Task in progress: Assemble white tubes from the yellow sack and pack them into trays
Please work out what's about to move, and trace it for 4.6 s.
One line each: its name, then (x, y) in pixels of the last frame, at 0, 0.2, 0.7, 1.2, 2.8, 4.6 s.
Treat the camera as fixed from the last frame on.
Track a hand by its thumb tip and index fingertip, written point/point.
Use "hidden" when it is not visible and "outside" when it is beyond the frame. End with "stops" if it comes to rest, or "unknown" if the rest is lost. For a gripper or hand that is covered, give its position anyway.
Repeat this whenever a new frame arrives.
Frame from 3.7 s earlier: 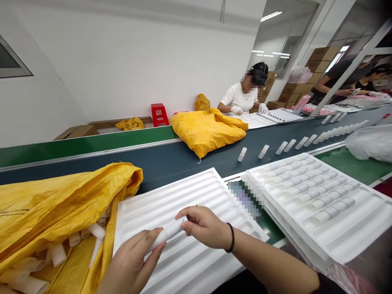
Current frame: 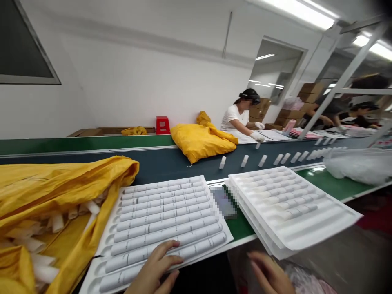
white printed tube: hidden hidden (192, 179) (156, 180) (192, 153) (192, 153)
translucent white tube cap: hidden hidden hidden (143, 190) (195, 148) (195, 148)
white printed tube: hidden hidden hidden hidden (199, 182) (165, 190)
left hand: (172, 271)/(184, 261) (141, 264)/(151, 251) (88, 210)/(97, 207) (149, 202)/(154, 192) unknown
right hand: (244, 252)/(241, 242) (197, 185)/(195, 185) (195, 179)/(195, 178) (166, 191)/(157, 186) (203, 180)/(202, 180) (169, 190)/(165, 187)

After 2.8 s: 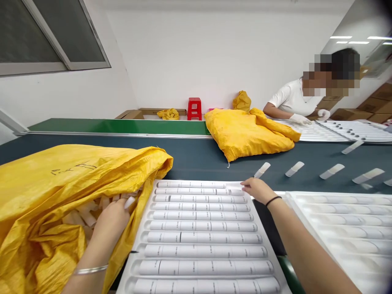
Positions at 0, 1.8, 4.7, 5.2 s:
open yellow sack of tubes: (70, 204) (70, 204) (14, 256) outside
white printed tube: (239, 187) (208, 215) hidden hidden
right hand: (245, 187)/(244, 186) (214, 218)/(207, 209) (37, 159)/(38, 161) outside/(14, 157)

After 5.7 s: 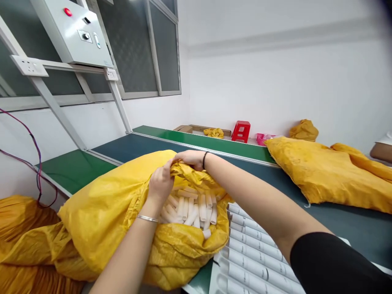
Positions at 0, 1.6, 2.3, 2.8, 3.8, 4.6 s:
open yellow sack of tubes: (147, 216) (157, 211) (158, 214) (157, 215) (161, 193) (166, 211)
left hand: (172, 175)/(174, 167) (159, 151)/(158, 147) (175, 158)/(174, 156) (174, 167)/(173, 151) (158, 134)/(158, 130) (177, 167)/(176, 163)
right hand: (173, 160)/(174, 163) (178, 145)/(176, 151) (176, 169)/(177, 158) unknown

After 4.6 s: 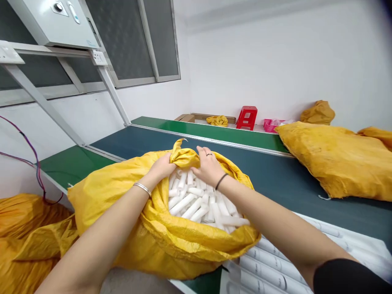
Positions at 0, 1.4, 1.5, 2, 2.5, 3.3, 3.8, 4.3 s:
left hand: (179, 163)/(177, 158) (255, 261)/(249, 245) (297, 274)/(272, 245) outside/(380, 285) outside outside (222, 231)/(216, 218) (218, 239)/(213, 227)
right hand: (192, 170)/(192, 156) (287, 228)/(278, 221) (331, 252)/(310, 233) outside outside outside unknown

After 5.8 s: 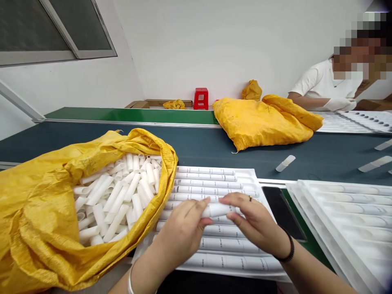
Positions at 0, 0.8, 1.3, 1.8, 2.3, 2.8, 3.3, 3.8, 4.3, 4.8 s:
white printed tube: (222, 209) (266, 161) (279, 164) stops
translucent white tube cap: (205, 211) (272, 155) (288, 156) stops
white printed tube: hidden hidden (232, 167) (222, 189) (220, 200) (217, 206) (217, 203) (218, 203) (217, 209) (219, 178)
translucent white tube cap: hidden (146, 187) (172, 186) (191, 191) (196, 208) (195, 213) (199, 208) (197, 209) (198, 217) (205, 180)
left hand: (207, 220)/(213, 201) (139, 190)/(144, 185) (179, 196)/(173, 177) (191, 194)/(183, 187) (195, 213)/(199, 205) (202, 218)/(205, 206) (200, 214)/(203, 199) (204, 214)/(205, 206) (204, 219)/(204, 189) (178, 209)/(179, 188)
right hand: (230, 216)/(222, 203) (255, 166)/(257, 169) (235, 170)/(233, 167) (227, 194)/(220, 185) (228, 203)/(220, 193) (227, 210)/(218, 199) (222, 200)/(217, 198) (225, 206)/(216, 199) (223, 212)/(212, 201) (224, 179)/(222, 176)

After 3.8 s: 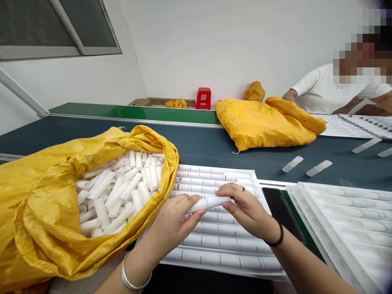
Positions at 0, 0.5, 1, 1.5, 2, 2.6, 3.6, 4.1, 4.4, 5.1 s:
white printed tube: (218, 200) (214, 206) (220, 175) (261, 162) (288, 164) stops
translucent white tube cap: (198, 205) hidden (207, 175) (267, 155) (299, 156) stops
white printed tube: hidden hidden hidden hidden (230, 170) hidden (260, 165) (271, 165) stops
translucent white tube cap: hidden hidden hidden hidden hidden hidden (266, 157) (280, 157) stops
white printed tube: hidden hidden hidden hidden hidden hidden hidden (227, 184) (216, 197) (219, 199)
translucent white tube cap: hidden hidden hidden hidden hidden hidden (125, 196) (170, 198) (196, 200) (194, 202)
left hand: (203, 211)/(205, 203) (203, 216)/(204, 186) (178, 206)/(179, 185) unknown
right hand: (224, 204)/(216, 196) (222, 209)/(211, 198) (224, 178)/(222, 175) (250, 167)/(253, 172) (232, 177)/(226, 172) (223, 204)/(213, 193) (254, 171)/(255, 173) (231, 187)/(227, 183) (225, 201)/(217, 192) (226, 202)/(219, 192)

